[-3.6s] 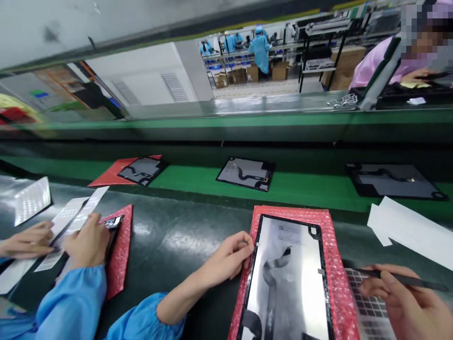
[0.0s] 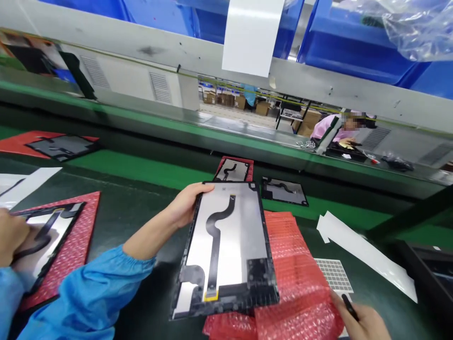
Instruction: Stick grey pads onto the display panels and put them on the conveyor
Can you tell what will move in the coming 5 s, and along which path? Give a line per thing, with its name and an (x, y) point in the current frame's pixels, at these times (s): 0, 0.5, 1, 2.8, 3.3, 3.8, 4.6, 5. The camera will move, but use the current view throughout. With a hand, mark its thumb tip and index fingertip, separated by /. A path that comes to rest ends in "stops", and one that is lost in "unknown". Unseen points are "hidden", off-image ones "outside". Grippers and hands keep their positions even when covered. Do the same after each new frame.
black tweezers: hidden (326, 301) (339, 268) (326, 247) (343, 246) (342, 251) (313, 238) (314, 236)
display panel with flex cable: (226, 247) (266, 263) (265, 264) (267, 256) stops
display panel with flex cable: (285, 191) (285, 191) (285, 191) (254, 181) (329, 205) (351, 247) stops
red bubble wrap sheet: hidden (266, 270) (269, 257) stops
left hand: (216, 188)/(220, 191) (265, 211)/(260, 216) (262, 216)/(251, 204) (246, 176)/(240, 177) (314, 184)/(311, 190) unknown

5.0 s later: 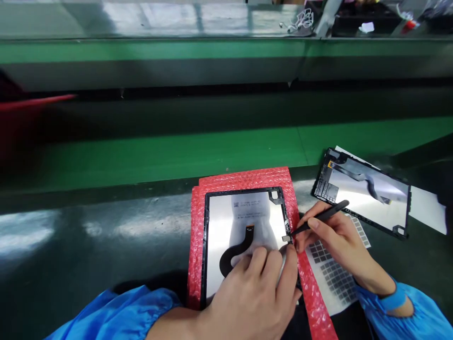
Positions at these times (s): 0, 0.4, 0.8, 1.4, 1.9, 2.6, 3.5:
black tweezers: (320, 217) (320, 217) (319, 216) (355, 269) (343, 267) (386, 265) (236, 225)
left hand: (292, 291)/(290, 251) (295, 288)/(290, 243) (294, 287)/(290, 243) (292, 279)/(289, 239) (297, 280)/(288, 238) outside/(287, 273) (280, 307)/(268, 262)
right hand: (308, 219)/(305, 226) (307, 219)/(305, 225) (310, 217)/(306, 222) (341, 272)/(335, 273) (328, 273)/(324, 274) (367, 263)/(361, 271) (216, 229)/(230, 232)

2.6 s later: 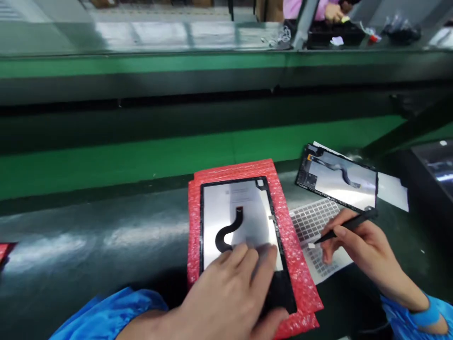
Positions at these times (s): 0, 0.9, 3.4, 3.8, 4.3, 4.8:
black tweezers: (345, 227) (227, 206) (315, 204) (316, 204) (312, 204) (300, 199)
left hand: (277, 297)/(271, 244) (269, 279)/(258, 243) unknown
right hand: (330, 226)/(330, 236) (210, 209)/(223, 215) (304, 206)/(303, 209) (305, 205)/(305, 208) (305, 203)/(299, 208) (292, 201)/(289, 206)

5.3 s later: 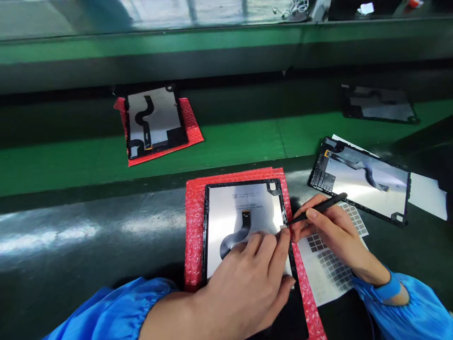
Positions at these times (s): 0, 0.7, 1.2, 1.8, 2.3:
black tweezers: (317, 209) (345, 260) (342, 261) (335, 235) (238, 209)
left hand: (289, 276)/(286, 233) (289, 271)/(285, 226) (290, 271)/(284, 226) (291, 327)/(277, 249) (272, 307)/(260, 243)
right hand: (308, 211)/(302, 214) (330, 264)/(326, 266) (325, 269)/(322, 269) (316, 236)/(312, 243) (214, 215)/(229, 217)

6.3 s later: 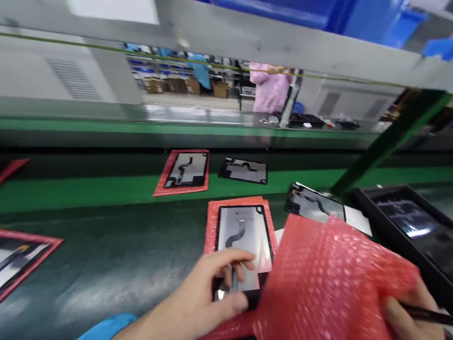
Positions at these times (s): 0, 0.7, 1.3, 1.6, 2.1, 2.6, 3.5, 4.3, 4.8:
black tweezers: (425, 314) (291, 242) (293, 260) (301, 255) (312, 218) (301, 224) (285, 215) (286, 219) (292, 214)
display panel with flex cable: (243, 170) (243, 170) (227, 171) (216, 174) (228, 206) (247, 256) stops
red bubble wrap sheet: (333, 283) (243, 254) (239, 258) (244, 257) stops
left hand: (248, 287)/(247, 263) (223, 188)/(219, 186) (213, 165)/(209, 167) (196, 178)/(199, 178) unknown
right hand: (350, 274)/(350, 260) (270, 248)/(273, 228) (273, 257)/(275, 239) (284, 251)/(283, 237) (310, 210)/(301, 221) (294, 225)/(294, 230) (280, 214)/(282, 221) (280, 218)/(280, 225) (288, 212)/(287, 218)

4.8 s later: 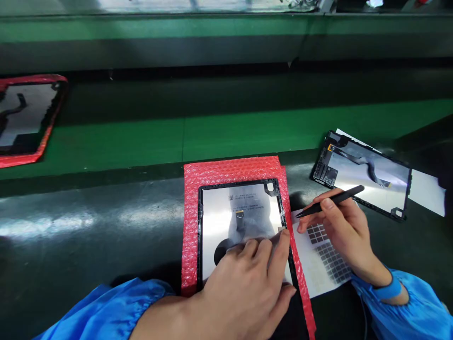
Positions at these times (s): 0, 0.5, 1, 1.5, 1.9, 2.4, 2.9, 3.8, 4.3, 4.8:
black tweezers: (330, 201) (344, 254) (339, 253) (348, 243) (230, 223) (232, 224) (233, 223) (268, 222) (342, 213) (336, 210)
display panel with flex cable: (244, 249) (244, 249) (244, 249) (244, 249) (244, 249) (244, 249) (244, 249) (244, 249) (239, 274) (242, 157)
red bubble wrap sheet: (242, 246) (242, 246) (242, 246) (242, 246) (242, 246) (242, 246) (242, 246) (242, 246) (228, 263) (241, 149)
left hand: (285, 284)/(285, 234) (285, 273)/(282, 228) (296, 318)/(282, 240) outside/(290, 264) (269, 315)/(268, 270) (264, 313)/(263, 275) (209, 318)/(228, 262) (245, 311)/(216, 278) (165, 215)/(159, 235) (232, 119)/(223, 117)
right hand: (324, 200)/(317, 203) (333, 258)/(327, 265) (326, 257)/(323, 263) (336, 240)/(332, 250) (206, 227)/(223, 228) (209, 232)/(225, 232) (210, 230)/(224, 235) (250, 219)/(256, 223) (329, 212)/(327, 214) (326, 209)/(320, 214)

